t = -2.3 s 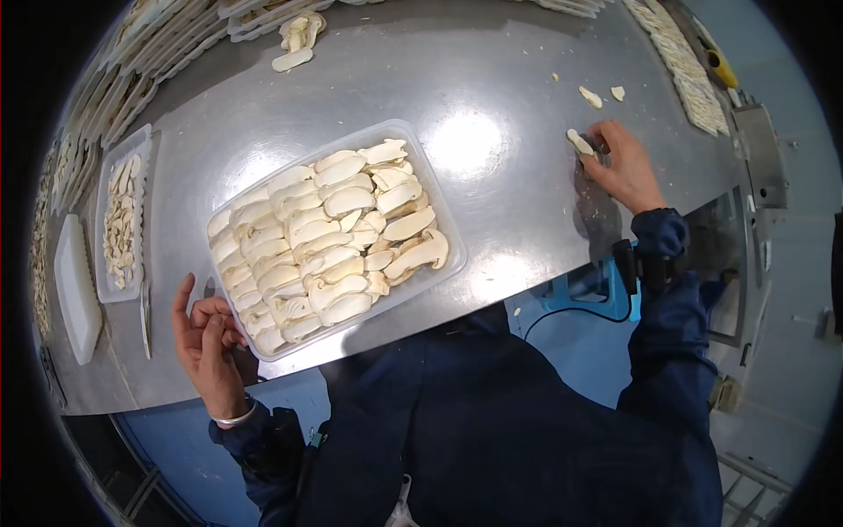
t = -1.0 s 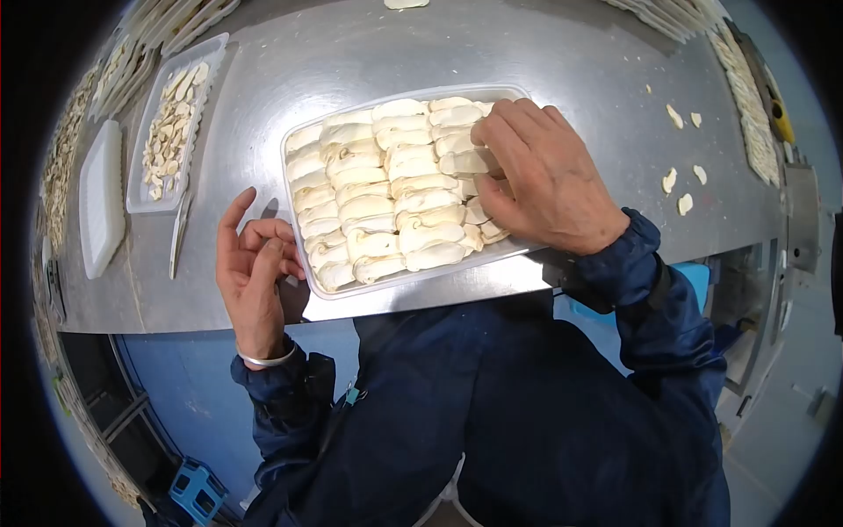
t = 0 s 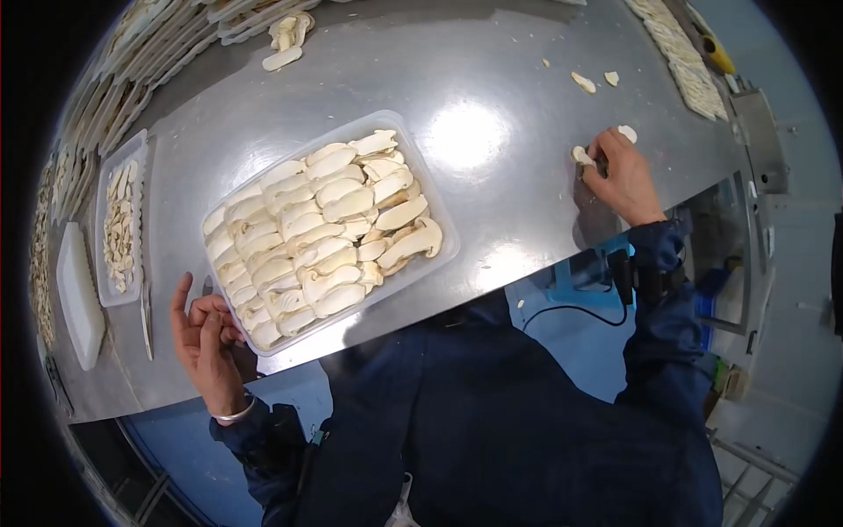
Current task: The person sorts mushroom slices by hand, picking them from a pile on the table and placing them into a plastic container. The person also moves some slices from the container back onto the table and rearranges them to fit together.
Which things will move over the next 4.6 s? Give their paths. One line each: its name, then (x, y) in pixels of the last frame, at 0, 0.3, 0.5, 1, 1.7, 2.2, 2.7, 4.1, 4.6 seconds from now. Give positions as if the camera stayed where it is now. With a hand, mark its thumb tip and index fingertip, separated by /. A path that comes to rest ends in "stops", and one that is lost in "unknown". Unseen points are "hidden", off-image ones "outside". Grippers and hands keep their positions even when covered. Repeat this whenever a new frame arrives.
cream mushroom slice with rounded cap: (582, 155) (580, 156) (578, 149) (591, 149) (569, 157) (571, 151) (353, 220) stops
right hand: (592, 165)/(597, 153) (584, 162)/(588, 146) (583, 157)/(585, 142) (606, 145)/(603, 132) (583, 144)/(587, 130) (580, 161)/(586, 152) (379, 225)/(370, 208) (617, 157)/(622, 163) (634, 146)/(640, 141)

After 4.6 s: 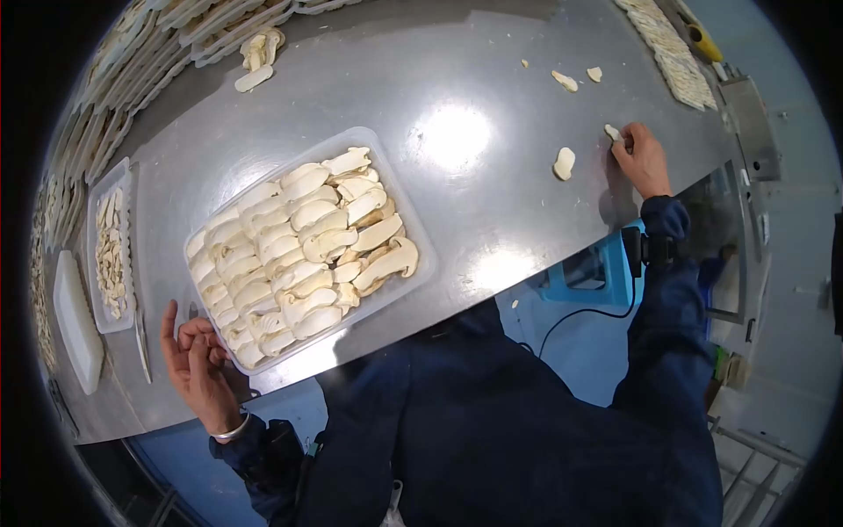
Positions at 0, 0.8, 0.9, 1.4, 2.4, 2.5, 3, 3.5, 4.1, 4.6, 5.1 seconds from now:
wide white mushroom slice: (614, 133) (340, 256) stops
slender pale mushroom slice: (565, 80) (565, 80) (565, 80) (565, 80) (544, 123) (542, 129) (547, 120) (545, 130) (410, 230) (342, 269) (343, 266)
right hand: (620, 143)/(626, 137) (357, 268)/(354, 247) (357, 266)/(353, 246) (554, 91)/(554, 67) (560, 124)/(567, 115) (560, 119)/(563, 108) (561, 130)/(562, 121) (554, 138)/(559, 122) (433, 239)/(425, 217) (361, 278)/(351, 263) (618, 84)/(607, 66)

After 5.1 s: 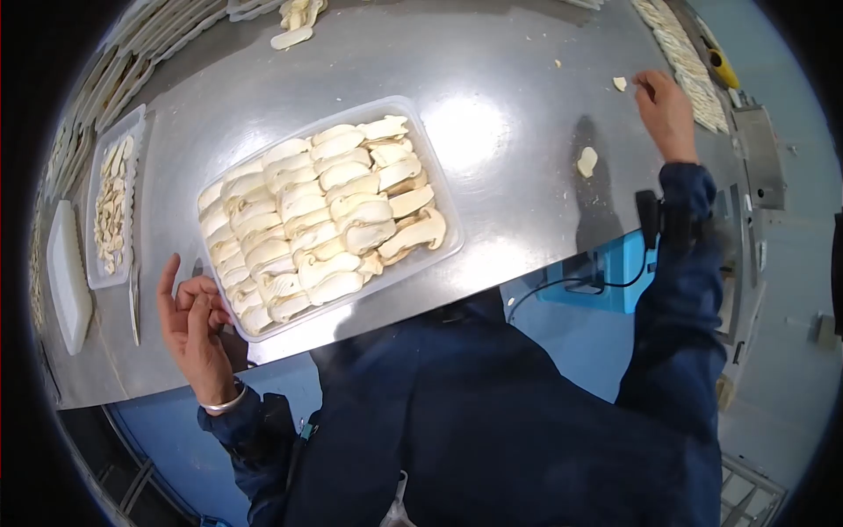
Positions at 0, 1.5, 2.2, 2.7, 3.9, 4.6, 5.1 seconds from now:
clear plastic container of arranged mushroom slices: (327, 217) (327, 217) (327, 217) (327, 217) (327, 217) (314, 218) (308, 208)
broad oval mushroom slice: (587, 162) (587, 162) (587, 162) (560, 163) (381, 263) (372, 250) (372, 250)
short cream mushroom slice: (619, 83) (378, 251) (371, 242) stops
left hand: (201, 290)/(179, 256) (199, 293)/(178, 256) (200, 293)/(179, 255) (199, 292)/(179, 256) (199, 294)/(177, 258) (191, 299)/(171, 263) (196, 311)/(166, 282)
right hand: (643, 95)/(636, 77) (405, 261)/(394, 243) (601, 158)/(614, 157) (580, 163)/(586, 166) (411, 271)/(402, 246) (468, 201)/(441, 165) (454, 66)/(435, 36)

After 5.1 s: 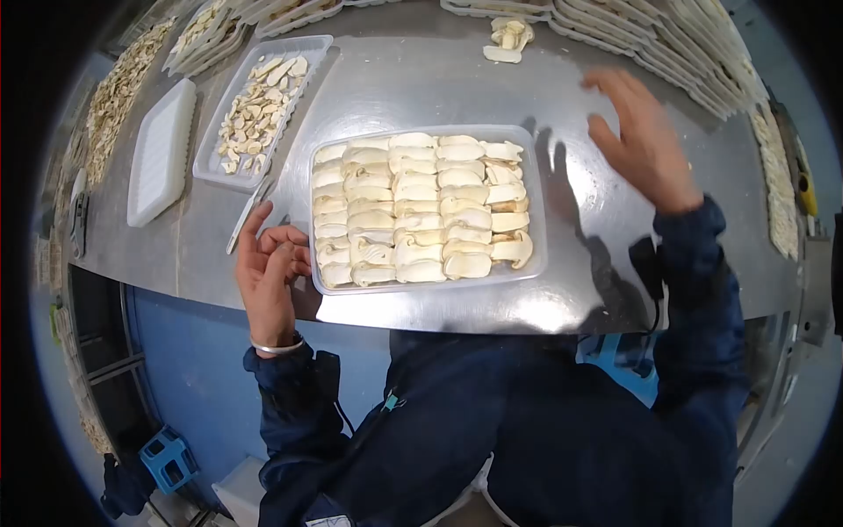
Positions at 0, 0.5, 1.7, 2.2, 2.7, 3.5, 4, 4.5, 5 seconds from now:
broad capped mushroom slice: hidden hidden hidden hidden hidden (623, 123) (637, 120) (622, 169) (622, 169)
large curved mushroom slice: hidden hidden hidden hidden hidden (600, 117) (622, 111) stops
right hand: (598, 120)/(586, 85) (532, 51)/(495, 23) (597, 54)/(577, 39) (603, 83)/(601, 70) (607, 111)/(593, 97) (628, 126)/(617, 106) (656, 128)/(655, 120) (681, 120)/(670, 105) (601, 87)/(590, 85)

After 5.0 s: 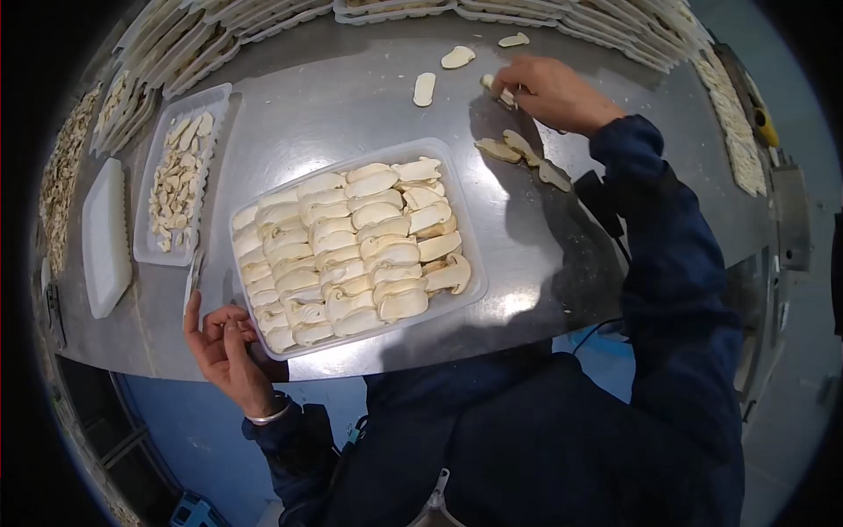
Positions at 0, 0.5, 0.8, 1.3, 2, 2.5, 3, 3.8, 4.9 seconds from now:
flat oblong white mushroom slice: (424, 90) (424, 90) (424, 90) (424, 90) (424, 90) (424, 90) (424, 90) (424, 90) (405, 178)
narrow oblong mushroom slice: (498, 90) (498, 96) (498, 96) (498, 96) (494, 93) (491, 91) (427, 144) (394, 165) (394, 165)
broad capped mushroom slice: (555, 175) (555, 174) (562, 165) (401, 159) (384, 153) stops
right hand: (520, 91)/(508, 90) (573, 188)/(577, 169) (574, 179)/(581, 163) (437, 160)/(433, 142) (437, 150)/(431, 124) (510, 99)/(518, 89) (456, 148)/(460, 130) (471, 98)/(458, 74) (437, 184)/(433, 160)

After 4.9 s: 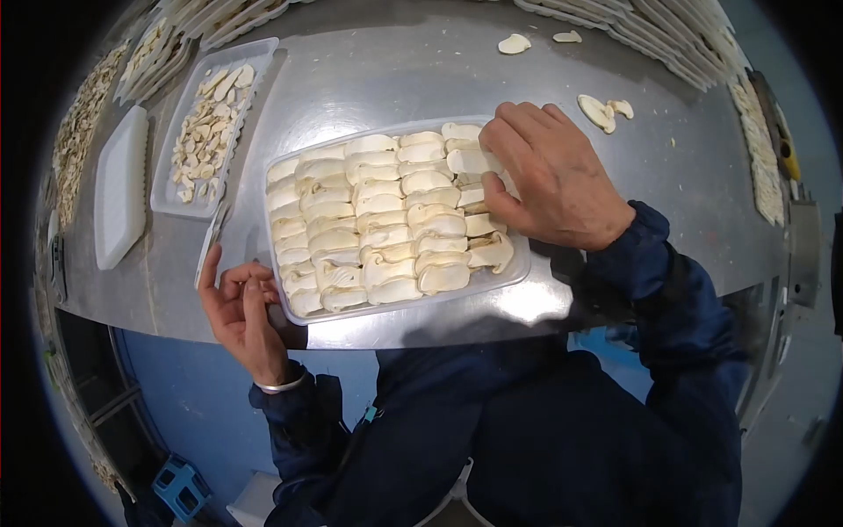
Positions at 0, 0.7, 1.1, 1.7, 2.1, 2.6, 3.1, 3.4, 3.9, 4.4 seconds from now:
right hand: (503, 172)/(505, 147) (554, 130)/(555, 104) (549, 155)/(546, 140) (494, 163)/(494, 144) (491, 163)/(493, 148) (498, 156)/(502, 148) (569, 160)/(572, 142) (509, 160)/(502, 144) (503, 161)/(503, 145) (510, 155)/(504, 145)

